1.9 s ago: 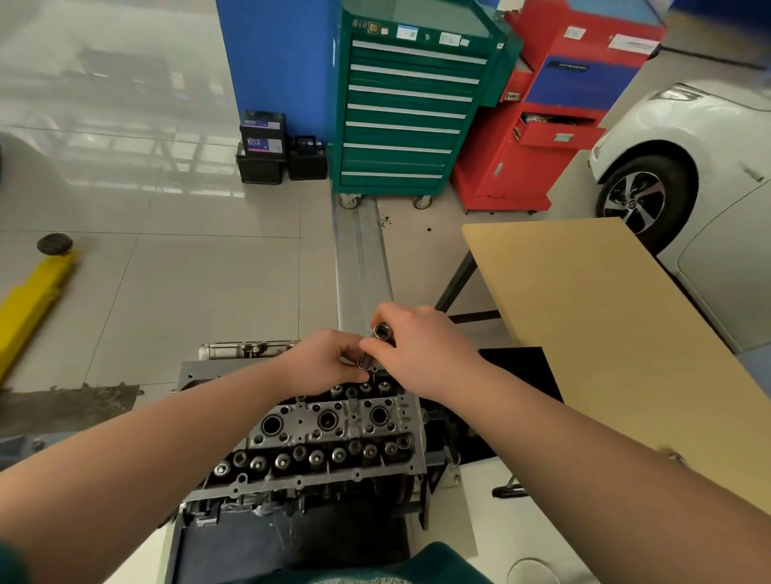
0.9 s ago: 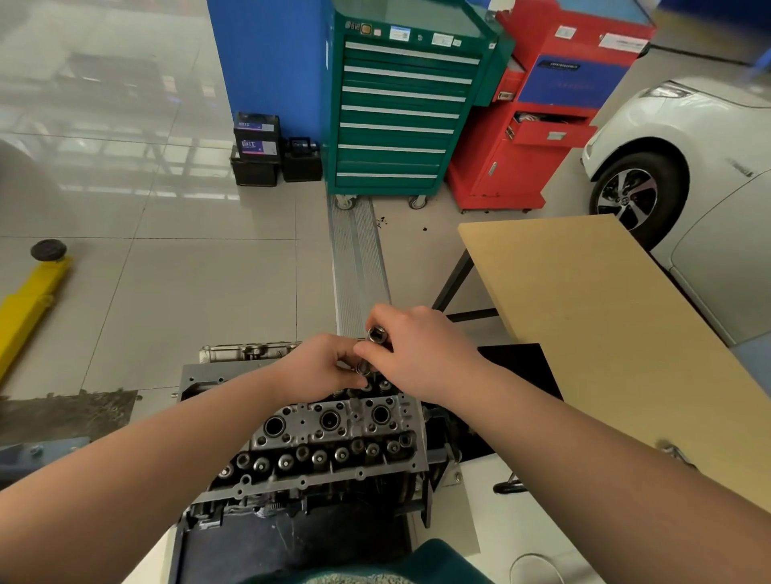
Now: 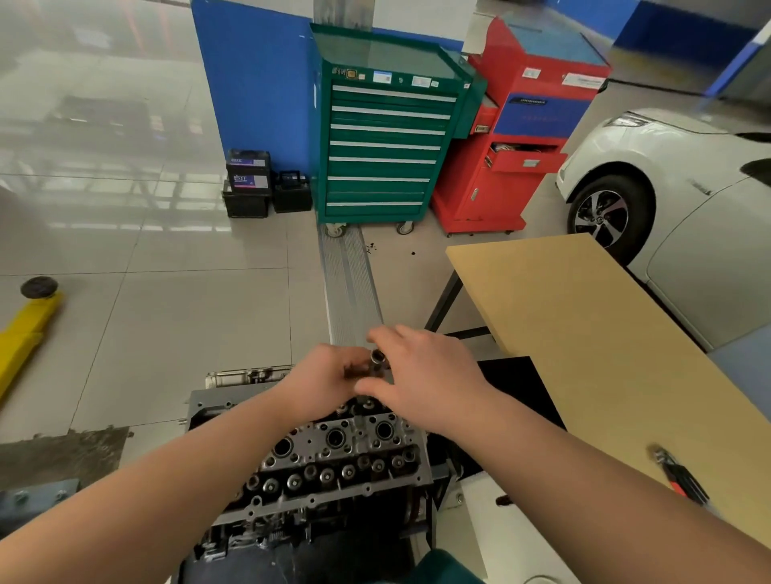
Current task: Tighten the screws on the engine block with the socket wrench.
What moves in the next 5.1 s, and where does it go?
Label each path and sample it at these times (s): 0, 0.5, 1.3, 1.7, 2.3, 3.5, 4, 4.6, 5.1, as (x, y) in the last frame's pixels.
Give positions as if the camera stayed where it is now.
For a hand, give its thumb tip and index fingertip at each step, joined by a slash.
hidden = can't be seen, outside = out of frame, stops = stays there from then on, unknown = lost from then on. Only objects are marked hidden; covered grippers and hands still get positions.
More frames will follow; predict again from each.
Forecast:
left hand: (370, 383)/(372, 381) (376, 385)/(384, 377) (377, 387)/(379, 382) (375, 387)/(385, 364) (372, 385)/(370, 386) (378, 391)/(386, 379) (373, 391)/(371, 382) (378, 405)/(371, 393) (372, 389)/(378, 379)
right hand: (355, 379)/(373, 352) (383, 376)/(375, 360) (370, 369)/(378, 359) (374, 361)/(374, 345) (356, 367)/(374, 348) (364, 368)/(396, 359) (357, 386)/(381, 362) (354, 375)/(389, 359) (370, 377)/(374, 360)

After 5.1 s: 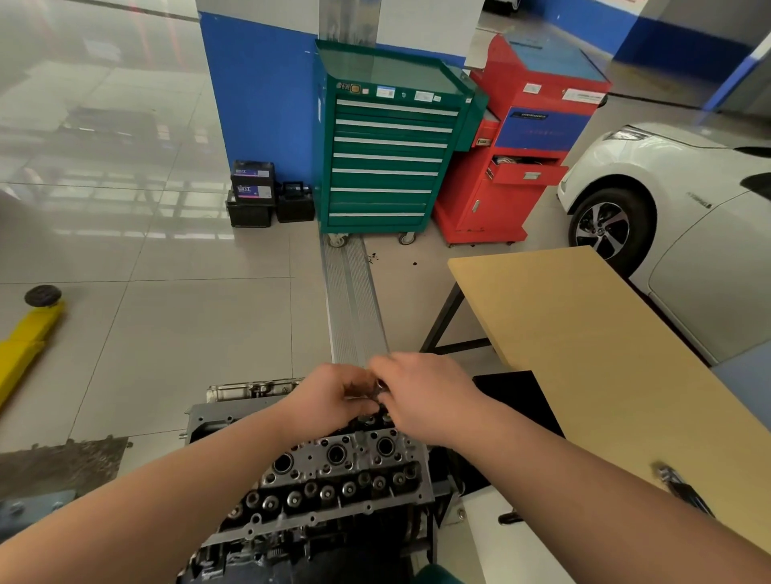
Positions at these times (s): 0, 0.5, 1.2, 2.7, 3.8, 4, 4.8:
chrome socket wrench extension: (379, 388) (380, 382) (380, 384) (369, 386) (362, 365) (342, 373) (319, 372)
left hand: (374, 405)/(380, 396) (377, 418)/(379, 400) (378, 416)/(379, 403) (371, 408)/(375, 403) (355, 398)/(356, 394) (338, 403)/(341, 403) (315, 404)/(310, 404)
right hand: (372, 395)/(376, 377) (355, 391)/(394, 376) (355, 387)/(394, 377) (367, 391)/(371, 366) (346, 359)/(350, 343) (325, 369)/(330, 354) (301, 368)/(305, 351)

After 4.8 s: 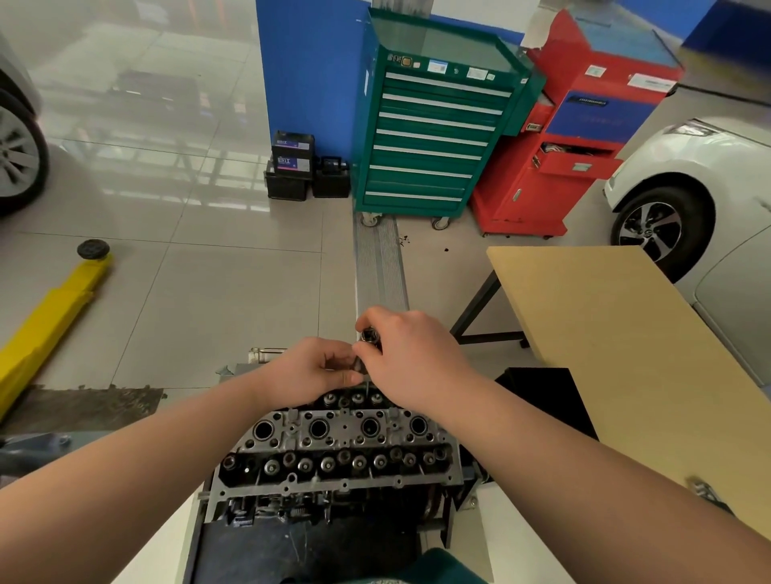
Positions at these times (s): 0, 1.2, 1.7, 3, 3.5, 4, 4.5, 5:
chrome socket wrench extension: (366, 344) (366, 360) (360, 358) (359, 367) (353, 370) (357, 364) (360, 359) (355, 372)
left hand: (358, 375)/(353, 375) (368, 392)/(369, 377) (353, 381)/(358, 372) (374, 378)/(369, 383) (365, 381)/(365, 390) (365, 368)/(375, 366) (368, 377)/(376, 366) (367, 380)/(359, 393)
right hand: (354, 338)/(356, 322) (343, 357)/(381, 358) (331, 361)/(366, 346) (379, 371)/(355, 356) (359, 375)/(347, 360) (362, 356)/(355, 350) (338, 359)/(375, 350) (375, 366)/(363, 350)

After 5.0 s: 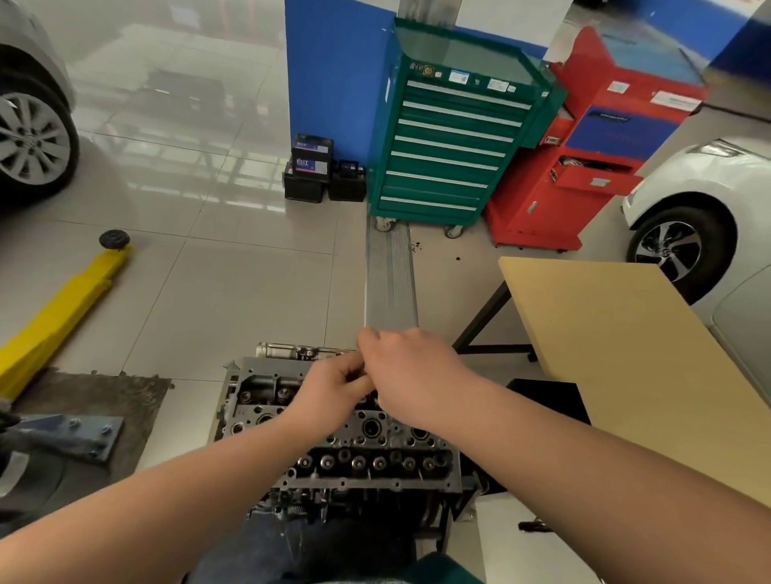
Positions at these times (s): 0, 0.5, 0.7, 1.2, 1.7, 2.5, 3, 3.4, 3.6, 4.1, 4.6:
chrome socket wrench extension: (359, 371) (361, 367) (361, 366) (363, 363) (360, 353) (356, 359) (364, 355) (371, 352) (368, 360) (361, 362) (362, 364)
left hand: (371, 380)/(362, 393) (375, 366)/(387, 376) (383, 375)/(387, 376) (374, 374)/(369, 383) (369, 363)/(376, 366) (370, 376)/(367, 378) (379, 376)/(383, 384) (375, 380)/(372, 381) (372, 380)/(371, 382) (362, 385)/(361, 390) (360, 388)/(346, 385)
right hand: (379, 365)/(369, 348) (373, 353)/(372, 344) (375, 363)/(367, 351) (375, 359)/(371, 346) (359, 352)/(366, 343) (369, 357)/(361, 343) (361, 366)/(358, 353) (356, 357)/(384, 347) (367, 365)/(376, 351) (347, 366)/(370, 358) (368, 366)/(349, 335)

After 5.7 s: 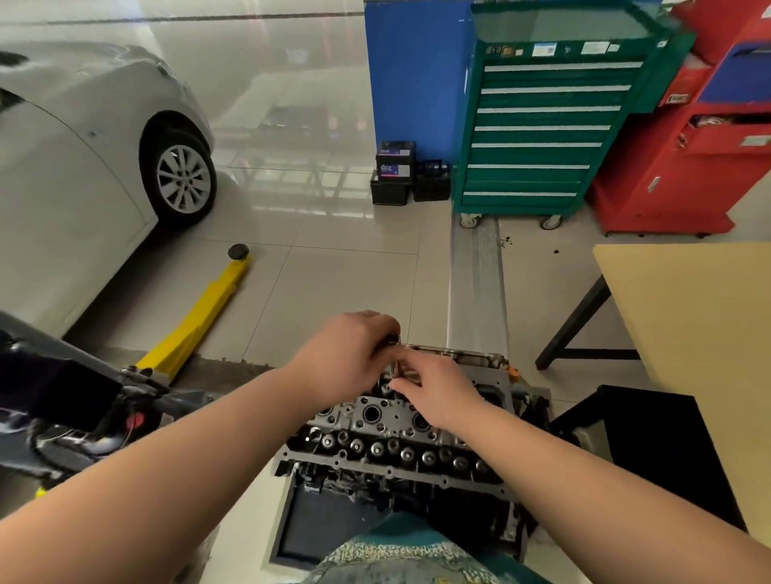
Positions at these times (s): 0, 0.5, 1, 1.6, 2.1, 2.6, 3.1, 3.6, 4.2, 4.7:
left hand: (403, 344)/(395, 338) (404, 340)/(392, 339) (405, 344)/(392, 339) (408, 341)/(377, 347) (417, 352)/(383, 345) (420, 362)/(392, 350) (415, 364)/(395, 352) (421, 368)/(415, 330) (413, 356)/(390, 341) (421, 363)/(393, 340)
right hand: (391, 378)/(383, 357) (378, 380)/(392, 370) (381, 382)/(394, 369) (383, 385)/(389, 369) (381, 377)/(393, 372) (382, 380)/(395, 372) (381, 380)/(390, 376) (385, 380)/(394, 372) (386, 375)/(390, 366) (379, 377)/(391, 374)

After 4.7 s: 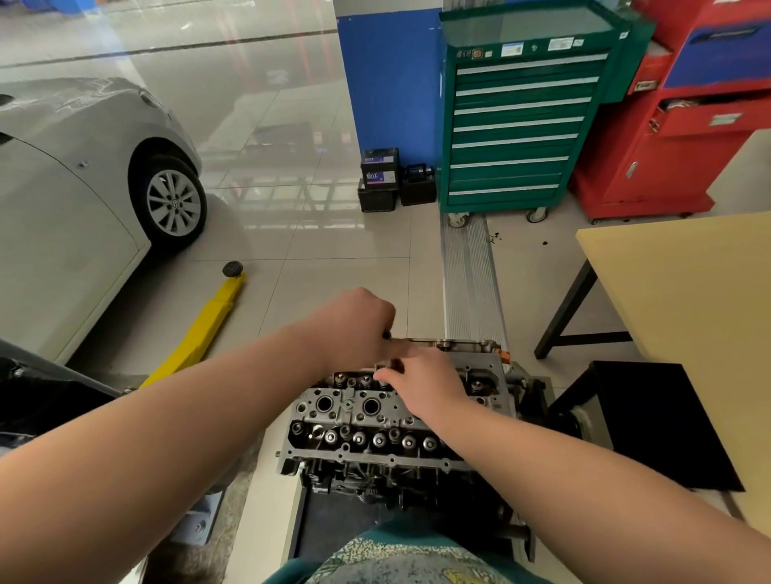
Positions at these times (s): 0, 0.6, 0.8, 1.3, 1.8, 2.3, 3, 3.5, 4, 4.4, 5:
left hand: (411, 347)/(384, 329) (399, 328)/(371, 329) (389, 344)/(396, 342) (377, 341)/(384, 344) (390, 348)/(394, 346) (389, 338)/(375, 339) (389, 350)/(397, 344) (396, 340)/(377, 339) (403, 347)/(415, 340) (404, 337)/(370, 339) (405, 342)/(383, 325)
right hand: (375, 368)/(386, 365) (374, 360)/(384, 347) (379, 365)/(390, 366) (380, 363)/(384, 361) (384, 372)/(391, 372) (378, 364)/(386, 365) (387, 371)/(395, 373) (384, 370)/(383, 368) (378, 366)/(389, 363) (374, 368)/(392, 371) (377, 367)/(384, 359)

